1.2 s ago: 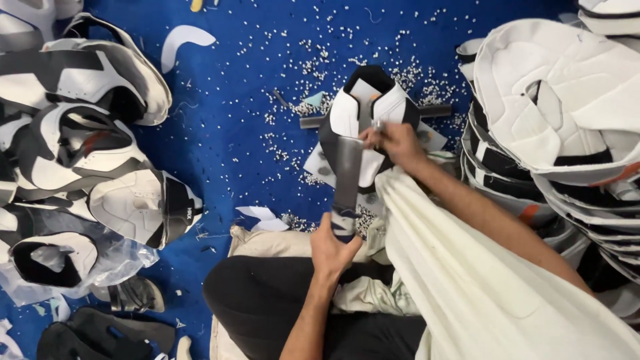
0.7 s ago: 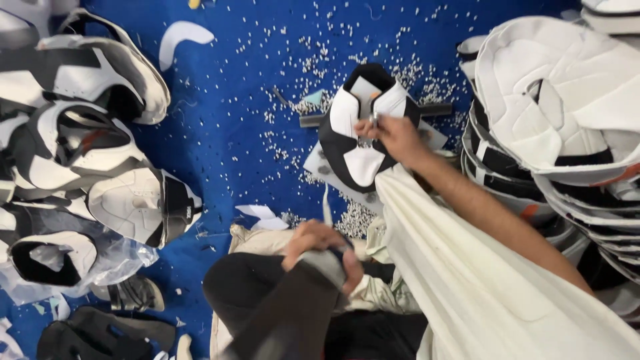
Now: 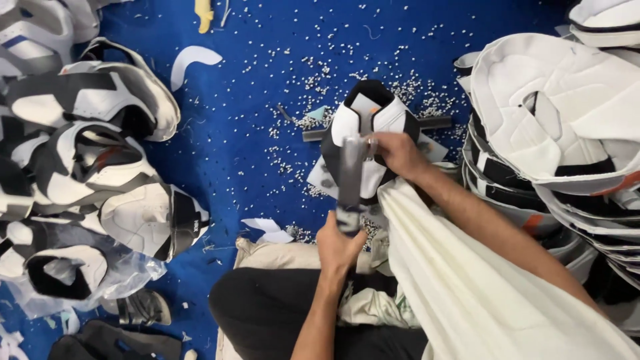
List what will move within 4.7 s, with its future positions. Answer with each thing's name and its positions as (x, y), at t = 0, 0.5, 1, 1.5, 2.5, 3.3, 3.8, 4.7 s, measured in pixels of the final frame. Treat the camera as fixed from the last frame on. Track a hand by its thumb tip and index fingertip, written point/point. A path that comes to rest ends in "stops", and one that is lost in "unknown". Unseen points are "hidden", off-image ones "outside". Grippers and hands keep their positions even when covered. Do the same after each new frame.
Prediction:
flat metal striking bar with taped handle: (350, 185) (355, 181) (354, 171) (353, 168) (326, 200) (319, 201) (320, 191) (328, 184)
small metal hole punch: (371, 146) (372, 134) (372, 123) (370, 126) (352, 140) (351, 110) stops
left hand: (364, 223)/(346, 213) (363, 226)/(345, 214) (362, 218)/(345, 209) (357, 208)/(340, 202) (345, 239)/(326, 233) (346, 239)/(321, 234) (347, 228)/(326, 222) (346, 220)/(329, 215)
right hand: (376, 141)/(366, 134) (375, 131)/(363, 128) (371, 120)/(363, 112) (378, 113)/(365, 110) (346, 138)/(338, 134) (348, 120)/(342, 123) (349, 114)/(344, 118) (349, 111)/(345, 116)

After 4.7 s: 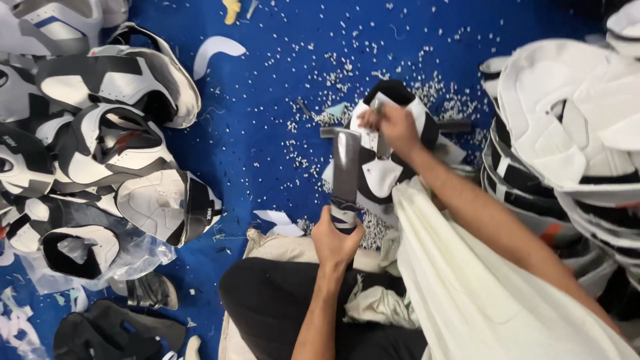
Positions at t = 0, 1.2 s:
flat metal striking bar with taped handle: (345, 180) (365, 230)
small metal hole punch: (376, 112) (619, 193)
black and white shoe upper: (387, 139) (408, 110)
left hand: (360, 217)/(343, 210) (362, 107)/(350, 95)
right hand: (371, 110)/(367, 115) (607, 193)/(617, 179)

